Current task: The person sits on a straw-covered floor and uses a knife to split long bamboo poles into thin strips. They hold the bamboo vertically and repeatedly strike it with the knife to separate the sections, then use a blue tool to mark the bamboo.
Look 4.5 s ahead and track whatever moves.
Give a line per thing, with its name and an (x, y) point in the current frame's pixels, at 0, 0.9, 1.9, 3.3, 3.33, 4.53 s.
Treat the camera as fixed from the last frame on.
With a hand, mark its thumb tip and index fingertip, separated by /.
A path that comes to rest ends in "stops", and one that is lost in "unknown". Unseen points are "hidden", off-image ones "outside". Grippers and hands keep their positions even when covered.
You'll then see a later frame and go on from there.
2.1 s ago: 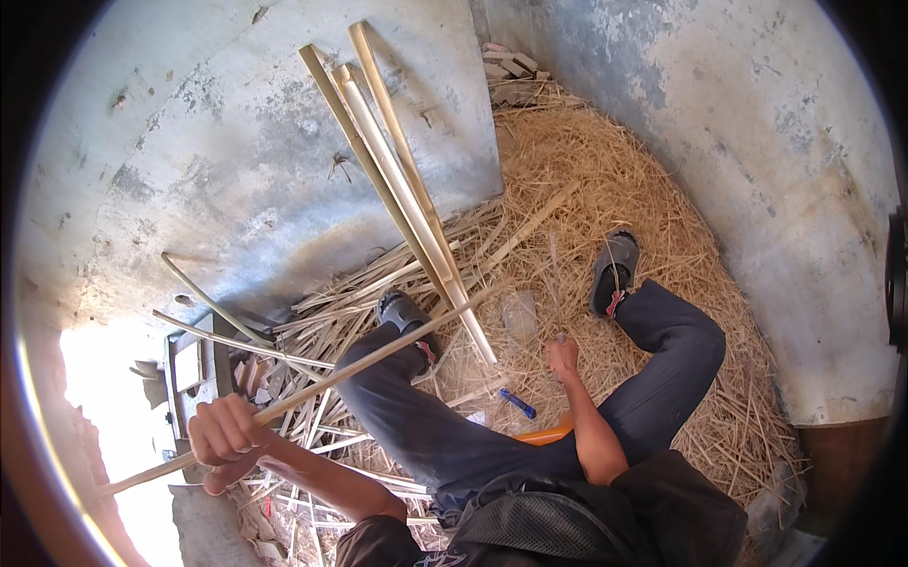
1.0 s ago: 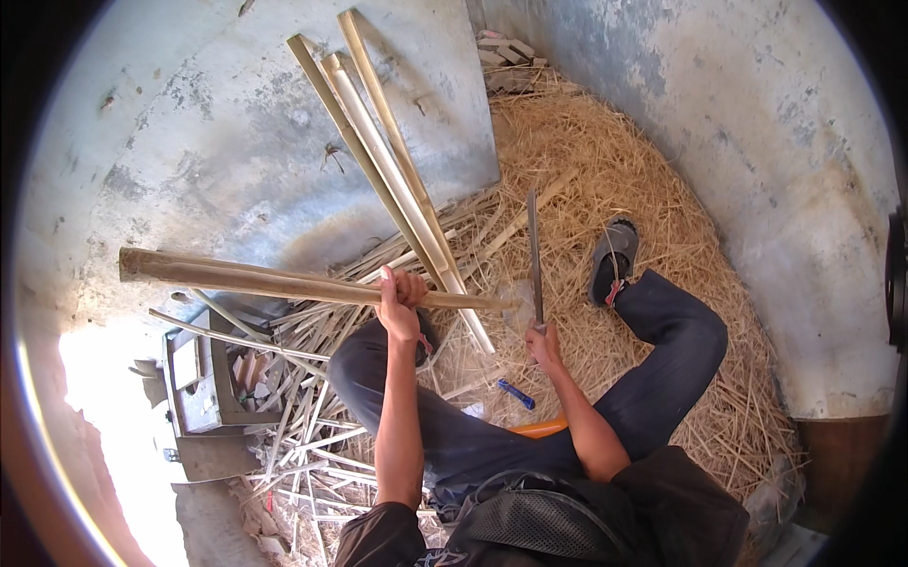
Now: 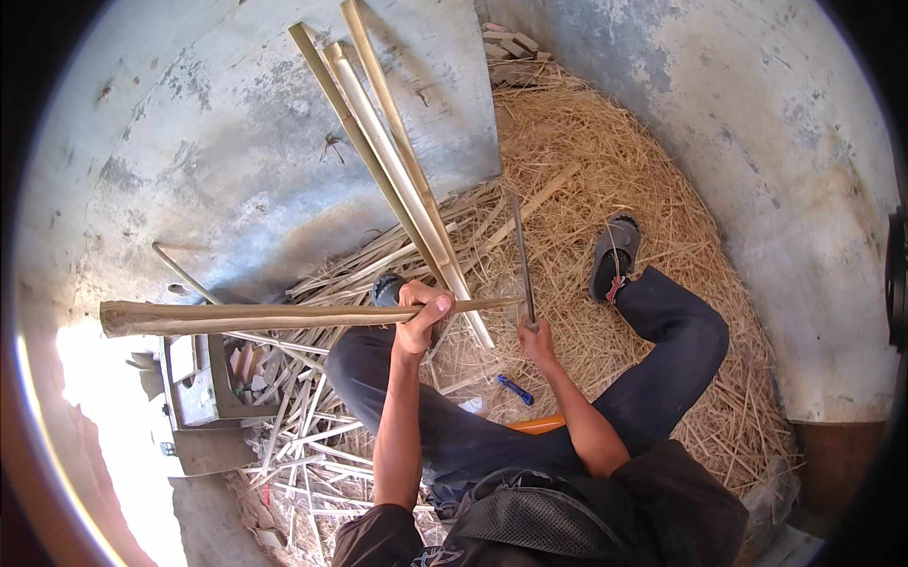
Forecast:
long split bamboo slat: (340, 315) (323, 307) (343, 244) (351, 207) (350, 207) (334, 277)
long machete knife: (524, 269) (528, 282) (539, 274) (532, 280) (530, 277) (528, 320)
left hand: (444, 300)/(432, 320) (341, 276)/(369, 305) (409, 230)/(431, 260) (429, 214)/(445, 250) (428, 214)/(444, 249) (369, 251)/(390, 279)
right hand: (520, 334)/(521, 340) (525, 332)/(526, 338) (524, 338)/(528, 341) (523, 336)/(526, 341) (522, 334)/(525, 340) (525, 353)/(525, 358)

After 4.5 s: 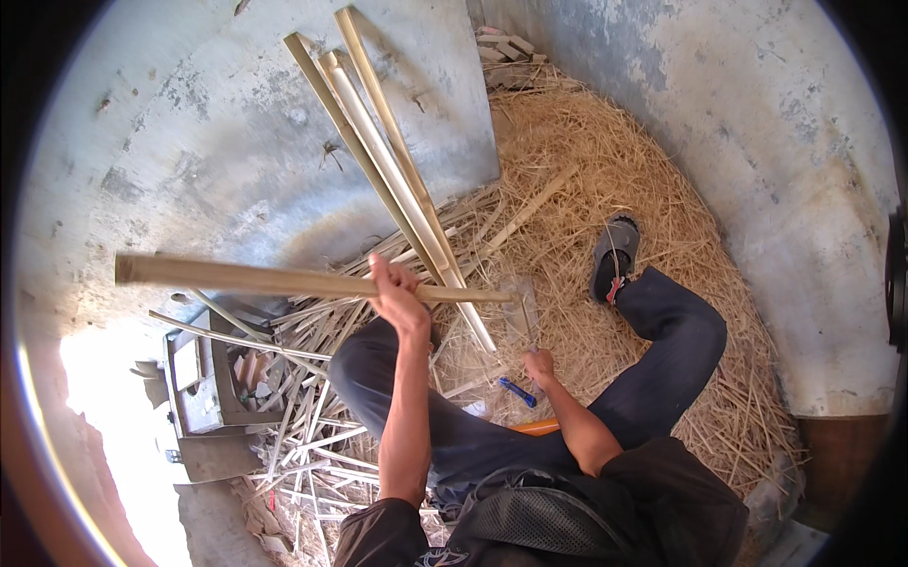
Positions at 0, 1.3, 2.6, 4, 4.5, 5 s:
long split bamboo slat: (333, 286) (373, 343) (376, 353) (376, 367) (308, 372) (346, 354)
long machete knife: (528, 323) (470, 236) (594, 135) (630, 200) (599, 210) (553, 225)
left hand: (367, 259)/(389, 287) (212, 429)/(243, 440) (214, 456)/(243, 464) (211, 462)/(242, 470) (208, 502)/(232, 506) (233, 457)/(257, 466)
right hand: (526, 356)/(526, 360) (539, 284)/(544, 282) (539, 232)/(540, 228) (590, 222)/(583, 227) (574, 244)/(577, 256) (526, 275)/(524, 279)

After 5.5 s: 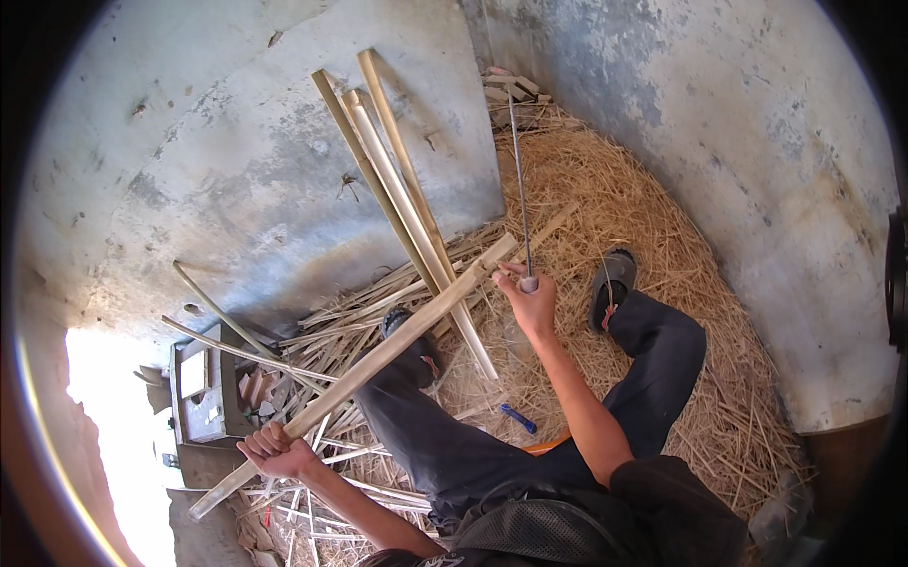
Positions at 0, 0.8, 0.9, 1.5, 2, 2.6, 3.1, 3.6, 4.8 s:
long split bamboo slat: (363, 370) (330, 373) (334, 352) (358, 259) (375, 242) (366, 253) (360, 268) (356, 285) (370, 271)
long machete knife: (524, 210) (537, 330) (533, 332) (521, 339) (525, 329) (524, 353) (520, 346) (526, 339) (531, 345)
left hand: (239, 443)/(263, 457) (342, 339)/(369, 361) (372, 319)/(397, 341) (430, 287)/(438, 286) (459, 256)/(470, 286) (433, 254)/(442, 286) (421, 263)/(432, 294) (416, 272)/(429, 302) (470, 272)/(468, 313)
right hand: (499, 276)/(504, 266) (525, 364)/(528, 373) (522, 369)/(525, 378) (512, 375)/(515, 384) (514, 376)/(520, 384) (517, 387)/(522, 395) (517, 384)/(521, 390) stops

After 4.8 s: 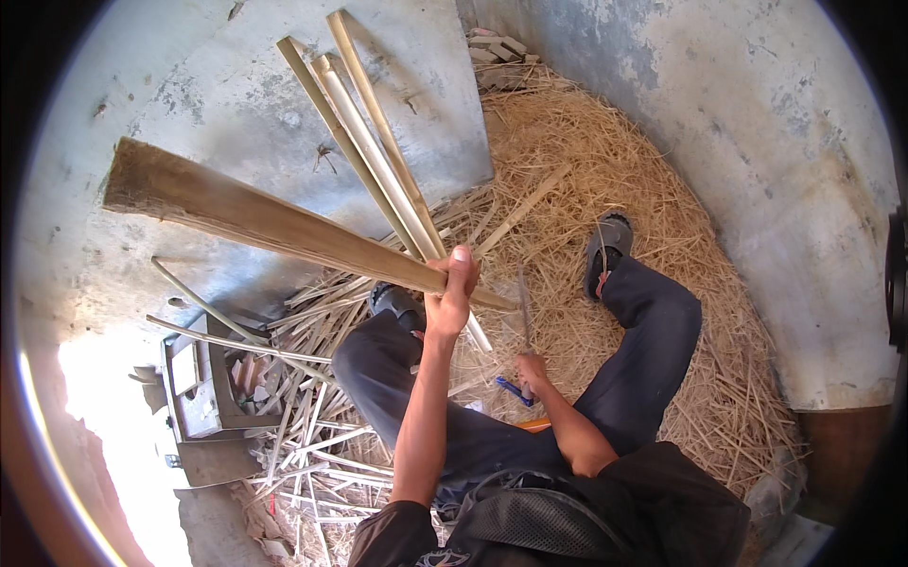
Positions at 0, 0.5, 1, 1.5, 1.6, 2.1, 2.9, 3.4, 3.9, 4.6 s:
long split bamboo slat: (348, 252) (346, 251) (350, 243) (349, 253) (347, 257) (341, 286) (342, 288) (346, 262) (354, 255) (348, 265)
long machete knife: (525, 315) (517, 308) (526, 319) (523, 319) (516, 291) (525, 286) (538, 304) (524, 296) (522, 292) (522, 286)
left hand: (458, 247)/(458, 292) (441, 241)/(454, 284) (446, 238)/(461, 277) (452, 245)/(455, 288) (458, 251)/(454, 293) (481, 292)/(435, 304) (481, 295)/(434, 305) (485, 266)/(449, 298) (511, 276)/(469, 300) (503, 277)/(461, 301)

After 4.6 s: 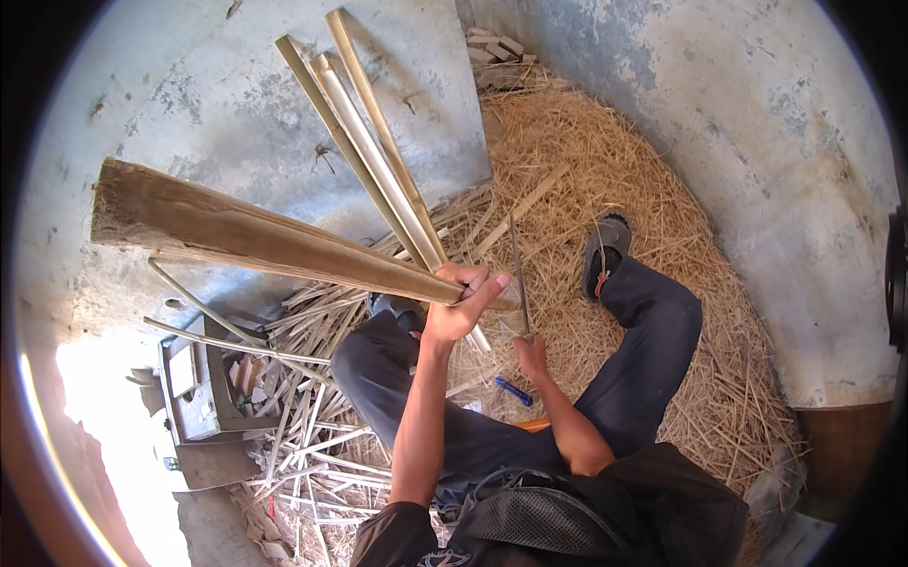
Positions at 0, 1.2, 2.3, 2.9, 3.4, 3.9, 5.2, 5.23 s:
long split bamboo slat: (348, 265) (344, 275) (334, 287) (335, 273) (340, 274) (344, 269) (338, 279) (338, 278)
long machete knife: (521, 286) (529, 322) (526, 326) (522, 318) (528, 305) (518, 336) stops
left hand: (504, 277)/(461, 301) (502, 279)/(460, 303) (440, 264)/(421, 299) (446, 259)/(422, 294) (463, 262)/(439, 299) (471, 258)/(449, 297) stops
right hand: (516, 342)/(517, 349) (523, 359)/(525, 364) (523, 364)/(525, 371) (516, 360)/(519, 366) (518, 359)/(520, 365) (519, 374)/(519, 382) stops

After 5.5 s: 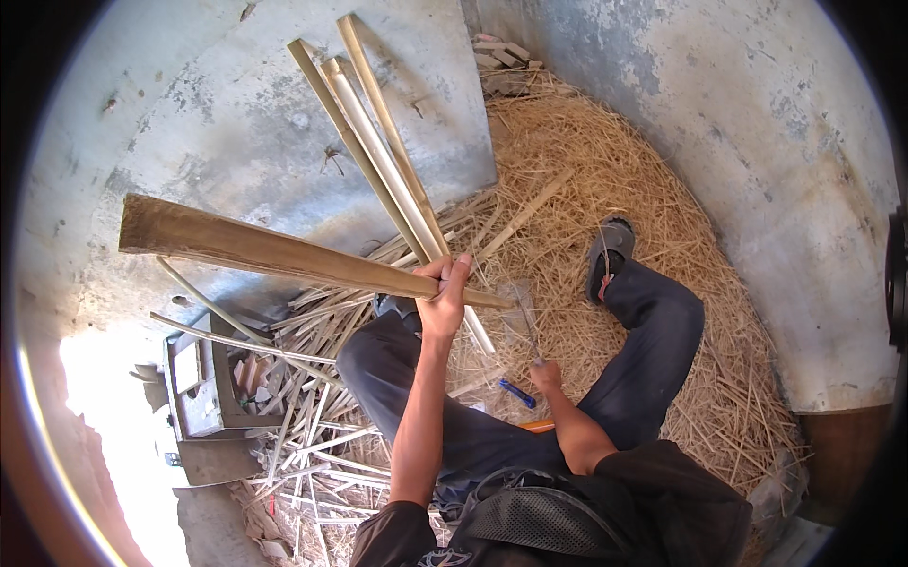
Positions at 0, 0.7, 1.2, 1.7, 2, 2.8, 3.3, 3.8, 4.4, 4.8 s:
long machete knife: (531, 330) (527, 335) (540, 315) (520, 313) (526, 331) (526, 314) (523, 331) (528, 295) (527, 337) (527, 332)
left hand: (463, 258)/(444, 292) (460, 256)/(442, 293) (438, 244)/(435, 283) (447, 259)/(450, 279) (439, 241)/(452, 277) (456, 247)/(467, 281) (459, 248)/(469, 281) (454, 249)/(463, 283) (441, 252)/(453, 285) (428, 255)/(444, 286)
right hand: (532, 367)/(537, 374) (532, 373)/(536, 379) (531, 354)/(533, 361) (515, 357)/(518, 363) (520, 368)/(523, 374) (521, 359)/(523, 366) (527, 370)/(528, 378) (520, 341)/(522, 349) (529, 375)/(531, 381) (519, 374)/(523, 378)

